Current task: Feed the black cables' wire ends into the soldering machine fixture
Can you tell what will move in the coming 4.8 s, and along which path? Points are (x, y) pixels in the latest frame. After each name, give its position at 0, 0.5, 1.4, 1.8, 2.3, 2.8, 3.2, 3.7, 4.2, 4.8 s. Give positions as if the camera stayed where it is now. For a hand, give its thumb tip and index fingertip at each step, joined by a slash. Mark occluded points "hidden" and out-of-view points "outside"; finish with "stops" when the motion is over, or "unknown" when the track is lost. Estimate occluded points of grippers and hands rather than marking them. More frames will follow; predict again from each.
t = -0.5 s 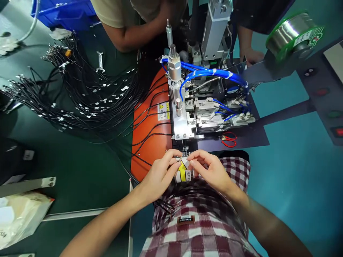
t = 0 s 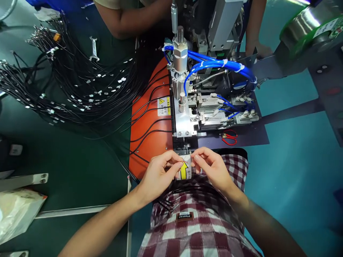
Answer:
left hand: (183, 162)/(182, 165) (184, 161)/(182, 163) (181, 158)/(179, 162) (182, 155)/(179, 158) (181, 156)/(179, 159) (180, 157)/(179, 158) (180, 156)/(179, 158) (180, 157)/(178, 158) (180, 159)/(179, 159) (186, 163)/(185, 164)
right hand: (192, 156)/(192, 159) (186, 159)/(189, 163) (182, 161)/(186, 167) (183, 161)/(184, 165) (184, 161)/(185, 161) (182, 159)/(183, 161) (182, 158)/(183, 160) (181, 158)/(182, 160) (183, 159)/(184, 162) (190, 159)/(191, 164)

